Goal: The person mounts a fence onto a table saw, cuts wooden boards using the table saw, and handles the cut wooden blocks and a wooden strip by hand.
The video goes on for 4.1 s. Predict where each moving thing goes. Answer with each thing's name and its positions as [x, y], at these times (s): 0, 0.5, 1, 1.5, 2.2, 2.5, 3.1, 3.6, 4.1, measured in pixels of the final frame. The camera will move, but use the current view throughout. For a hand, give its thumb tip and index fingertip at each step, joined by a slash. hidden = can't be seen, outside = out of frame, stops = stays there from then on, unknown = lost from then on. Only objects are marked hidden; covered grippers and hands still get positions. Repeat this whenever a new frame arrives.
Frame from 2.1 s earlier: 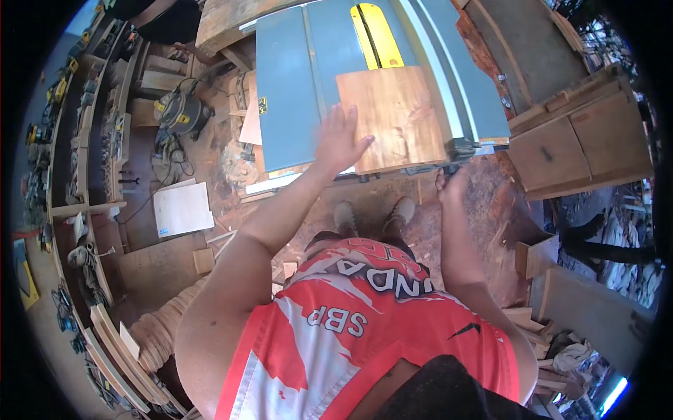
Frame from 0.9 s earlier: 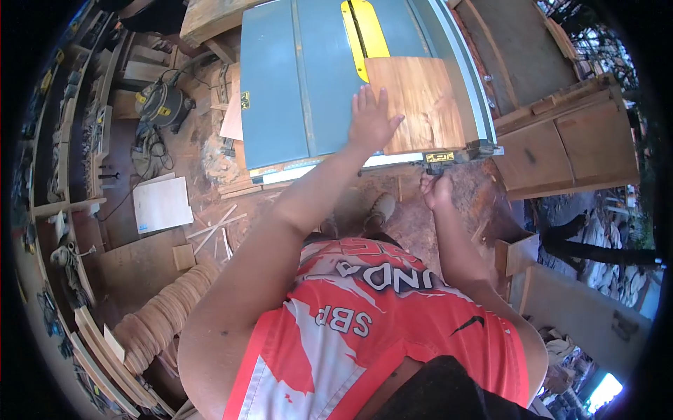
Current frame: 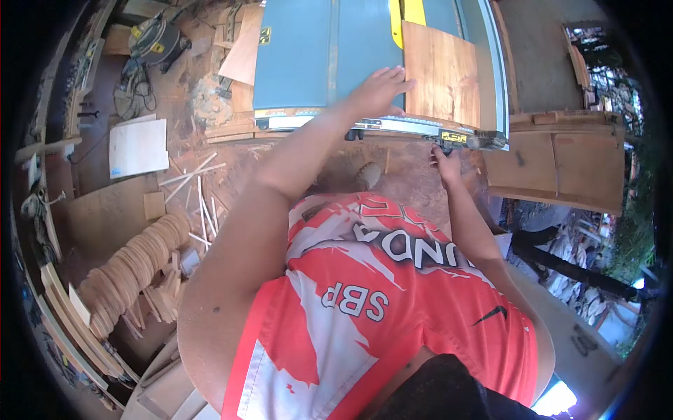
square wooden board: [443, 76] [442, 73] [449, 73] [443, 63] [440, 64] [442, 67] [439, 40] [429, 38] [423, 29]
metal table saw fence: [489, 52] [493, 51] [494, 58] [488, 54] [503, 66] [508, 64] [497, 61] [493, 51] [504, 57]
left hand: [401, 109]/[413, 76] [414, 93]/[410, 56] [410, 104]/[413, 58] [405, 89]/[411, 55] [393, 74]/[406, 66] [395, 77]/[405, 70] [399, 52]/[406, 41] [401, 57]/[407, 45] [395, 41]/[405, 38]
right hand: [433, 143]/[435, 145] [432, 144]/[437, 151] [435, 147]/[437, 148] [430, 157]/[435, 150] [433, 181]/[443, 170] [434, 180]/[444, 169] [434, 172]/[444, 161] [437, 163]/[446, 154] [438, 169]/[452, 163]

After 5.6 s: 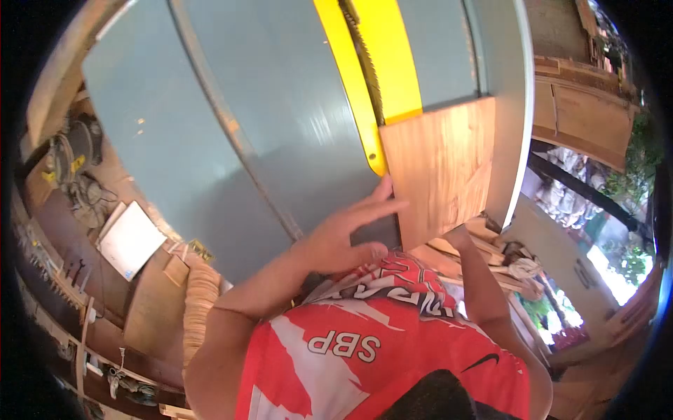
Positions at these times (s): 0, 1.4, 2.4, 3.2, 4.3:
square wooden board: [443, 171] [447, 179] [424, 240] [454, 215] [452, 212]
metal table saw fence: [511, 89] [509, 121] stops
left hand: [385, 251]/[400, 200] [472, 158]/[486, 128] [400, 273]/[387, 254] [416, 243]/[409, 227] [414, 243]/[413, 229]
right hand: [431, 220]/[439, 201] [449, 254]/[441, 248] [434, 234]/[446, 204] [458, 231]/[453, 225] [446, 237]/[452, 212]

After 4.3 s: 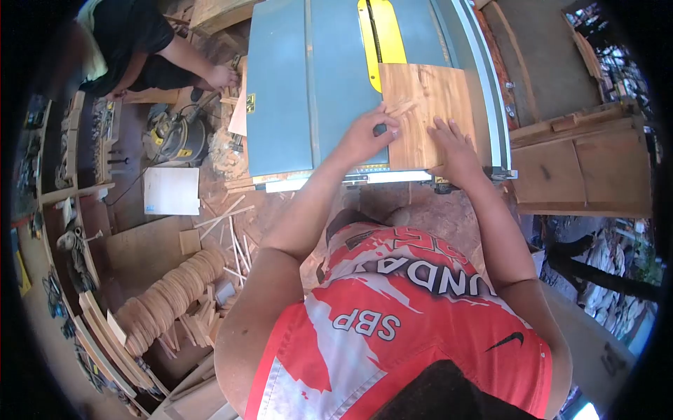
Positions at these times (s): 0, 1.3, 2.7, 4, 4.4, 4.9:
square wooden board: [427, 114] [438, 117] [417, 83] [429, 109] [439, 116] [437, 115]
left hand: [395, 132]/[395, 123] [399, 147]/[401, 132] [366, 102]/[379, 108] [395, 141]/[397, 128] [406, 134]/[398, 123] [403, 145]/[400, 125]
right hand: [436, 170]/[432, 126] [505, 165]/[514, 152] [488, 132]/[495, 128] [528, 140]/[524, 134] [518, 173]/[502, 160] [426, 188]/[430, 183]

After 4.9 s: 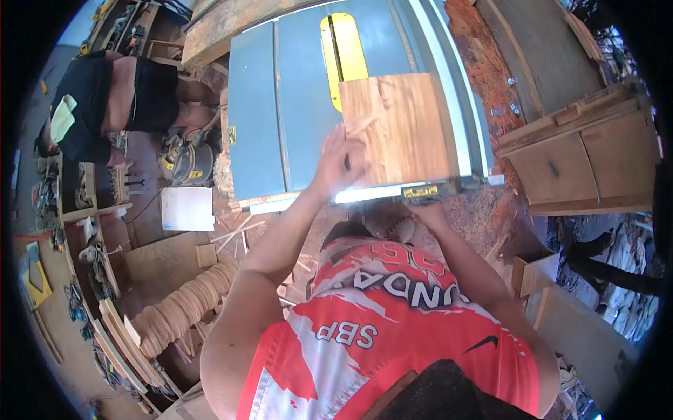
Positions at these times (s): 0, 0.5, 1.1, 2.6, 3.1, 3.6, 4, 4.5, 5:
square wooden board: [397, 128] [389, 123] [391, 127] [394, 131] [383, 143] [391, 145] [393, 145] [388, 143] [383, 140]
left hand: [364, 163]/[359, 144] [349, 179]/[361, 147] [351, 182]/[362, 148] [378, 167]/[361, 138] [377, 179]/[361, 146] [379, 174]/[362, 144] [351, 213]/[346, 209] [346, 195]/[335, 196] [343, 189]/[353, 190]
right hand: [404, 201]/[410, 196] [414, 226]/[424, 207] [464, 208]/[471, 207] [405, 192]/[397, 138] [399, 196]/[400, 142] [411, 192]/[407, 143] [411, 196]/[409, 149] [414, 193]/[404, 142] [412, 194]/[401, 141]

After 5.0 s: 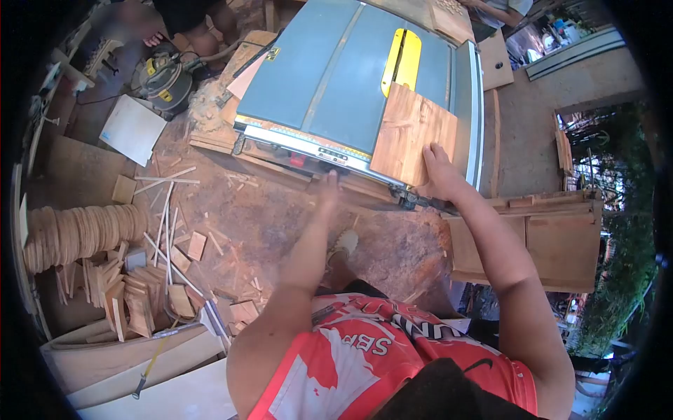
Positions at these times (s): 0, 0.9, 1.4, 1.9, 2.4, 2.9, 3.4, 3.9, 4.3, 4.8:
square wooden board: [415, 134] [421, 141] [425, 144] [428, 135] [428, 122] [432, 113] [435, 108] [435, 101] [435, 97] [437, 91]
left hand: [331, 169]/[338, 175] [289, 145]/[297, 145] [373, 174]/[372, 157] [382, 165]/[385, 142] [340, 231]/[339, 218] [313, 279]/[313, 270] [340, 260]/[333, 256] [339, 283]/[334, 278] [337, 282]/[334, 279] [344, 273]/[336, 268]
right hand: [417, 190]/[428, 143] [420, 189]/[435, 152] [418, 191]/[432, 155] [424, 178]/[433, 160] [426, 163]/[435, 146] [429, 152]/[437, 137] [437, 149]/[440, 137] [438, 142]/[440, 130] [438, 134]/[442, 121] [439, 129]/[444, 119]

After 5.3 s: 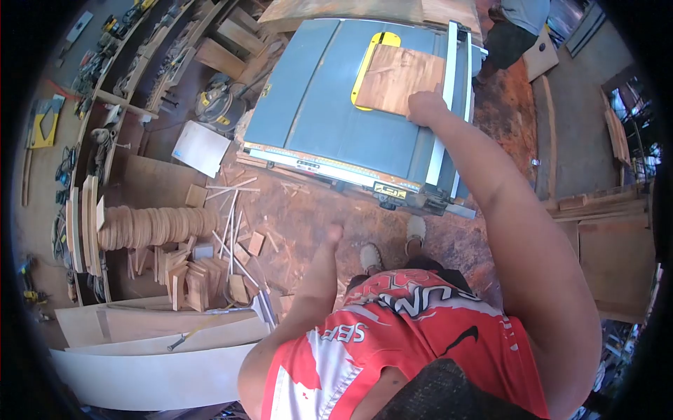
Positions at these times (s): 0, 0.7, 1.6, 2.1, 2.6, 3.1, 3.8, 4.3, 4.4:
square wooden board: [400, 80] [405, 71] [408, 58] [412, 47] [420, 23] [422, 13] outside [539, 45] [548, 89]
left hand: [345, 218]/[346, 219] [296, 172]/[310, 160] [298, 170]/[314, 161] [305, 168]/[315, 164] [367, 291]/[366, 290] [362, 308]/[363, 308] [354, 292]/[345, 290] [422, 163]/[412, 136] [460, 148]/[456, 107]
right hand: [411, 116]/[418, 106] [419, 102]/[420, 97] [420, 89]/[422, 82] [422, 75]/[424, 67] [429, 43]/[427, 38] [430, 35]/[427, 28] outside [581, 70]/[581, 64] [592, 120]/[589, 112]

